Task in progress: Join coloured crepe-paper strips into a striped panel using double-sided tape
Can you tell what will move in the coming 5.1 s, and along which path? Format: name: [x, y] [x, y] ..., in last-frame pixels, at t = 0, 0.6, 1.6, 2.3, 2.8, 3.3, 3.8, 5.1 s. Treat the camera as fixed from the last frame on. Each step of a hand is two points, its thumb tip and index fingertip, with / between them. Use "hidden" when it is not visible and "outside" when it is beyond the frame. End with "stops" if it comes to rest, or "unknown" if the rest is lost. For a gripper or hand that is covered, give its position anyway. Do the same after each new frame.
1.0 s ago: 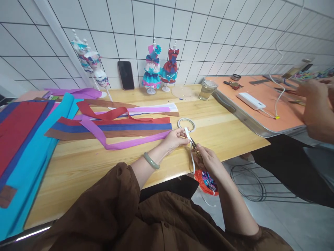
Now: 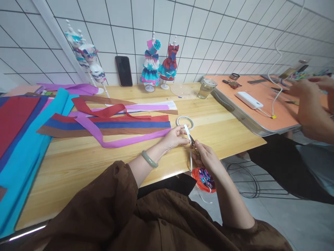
thread snips: [194, 145] [193, 143] [193, 140] [192, 140] [192, 139] [191, 139] [191, 140] [205, 135]

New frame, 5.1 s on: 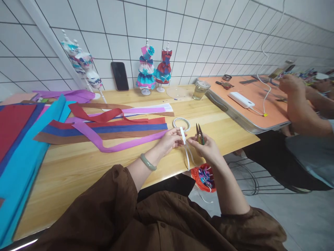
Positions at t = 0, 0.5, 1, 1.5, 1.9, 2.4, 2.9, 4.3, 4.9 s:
thread snips: [200, 135] [197, 132] [197, 133] [201, 128] [205, 127] [197, 138] [198, 134] [205, 131] [217, 154]
left hand: [184, 140]/[186, 129] [184, 140]/[188, 132] [183, 140]/[188, 135] [188, 143]/[187, 147] [185, 136]/[185, 142] [184, 135]/[187, 131] [182, 135]/[181, 123] [178, 131]/[177, 120] [178, 130]/[177, 121]
right hand: [190, 141]/[194, 141] [185, 140]/[192, 138] [187, 140]/[195, 140] [191, 137]/[198, 134] [193, 136]/[200, 135] [186, 145]/[192, 143] [187, 140]/[190, 137] [196, 138]/[197, 130] [202, 159]/[212, 161]

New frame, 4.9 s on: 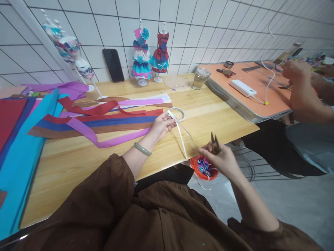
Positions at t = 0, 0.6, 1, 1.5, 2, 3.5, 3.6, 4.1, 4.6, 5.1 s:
thread snips: [215, 144] [201, 166] [192, 167] [211, 183] [213, 172] [231, 166] [228, 155] [189, 112] [187, 115] [190, 109]
white double-sided tape strip: [181, 132] [185, 142] [184, 145] [184, 145] [184, 145] [187, 142] [187, 141] [186, 142] [186, 140] [188, 139]
left hand: [175, 121]/[174, 111] [184, 130]/[185, 120] [184, 136]/[188, 126] [184, 135]/[187, 126] [185, 136]/[189, 127] [188, 138]/[190, 129] [187, 137]/[190, 128] [188, 137]/[189, 132] [187, 137]/[190, 132] [185, 135]/[187, 133]
right hand: [200, 149]/[209, 151] [188, 172]/[200, 174] [180, 171]/[188, 175] [197, 174]/[201, 180] [203, 170]/[202, 171] [217, 161]/[217, 158] [215, 153]/[214, 150] [184, 119]/[187, 119] [182, 119]/[186, 121] [182, 117]/[183, 113]

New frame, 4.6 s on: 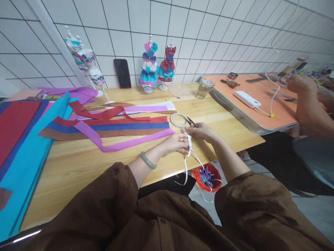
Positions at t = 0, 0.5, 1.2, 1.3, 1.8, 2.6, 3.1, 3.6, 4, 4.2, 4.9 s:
thread snips: [191, 123] [195, 118] [200, 118] [201, 119] [206, 119] [203, 119] [200, 120] [205, 135] [207, 144] [208, 144] [205, 155]
white double-sided tape strip: [190, 149] [192, 148] [191, 147] [191, 147] [189, 145] [187, 145] [189, 144] [191, 143] [194, 145] stops
left hand: [191, 146]/[193, 141] [189, 144]/[191, 142] [191, 145]/[189, 138] [190, 144]/[186, 137] [188, 143]/[182, 136] [193, 129]/[191, 133] [191, 131]/[190, 131] [190, 132]/[189, 128] [192, 136]/[190, 128] [194, 139]/[191, 128] [194, 139]/[191, 127]
right hand: [186, 127]/[190, 130] [186, 126]/[187, 122] [192, 125]/[191, 118] [192, 125]/[191, 118] [197, 125]/[195, 118] [194, 125]/[192, 120] [192, 124]/[191, 122] [197, 140]/[196, 138] [198, 150]/[198, 147] [199, 150]/[199, 147] [210, 153]/[199, 157]

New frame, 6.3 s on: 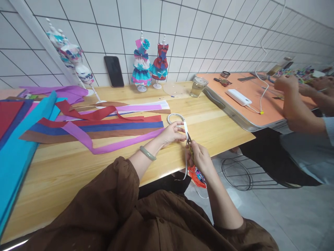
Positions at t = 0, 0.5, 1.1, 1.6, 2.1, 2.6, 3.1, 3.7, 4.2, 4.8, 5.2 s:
thread snips: [190, 146] [189, 142] [189, 141] [188, 140] [188, 140] [188, 140] [190, 142] [197, 156] [201, 130] [198, 131] [197, 132]
right hand: [193, 140]/[186, 149] [192, 141]/[185, 148] [192, 140]/[186, 148] [191, 139]/[187, 149] [191, 139]/[186, 148] [192, 140]/[186, 149] [192, 139]/[186, 148] [201, 152]/[197, 164] [190, 135]/[196, 136] [187, 138]/[194, 137] [186, 138]/[194, 138]

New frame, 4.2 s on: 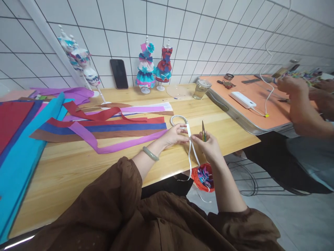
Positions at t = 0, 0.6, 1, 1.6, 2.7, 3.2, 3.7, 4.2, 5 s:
thread snips: [204, 132] [201, 133] [201, 134] [202, 137] [209, 139] [212, 141] [198, 150] [195, 148] [194, 149]
right hand: [193, 137]/[199, 138] [190, 140]/[197, 138] [189, 140]/[197, 139] [191, 141]/[198, 142] [197, 143]/[204, 143] [200, 143]/[205, 144] [202, 144]/[195, 150] [196, 144]/[192, 150] [195, 141]/[188, 148]

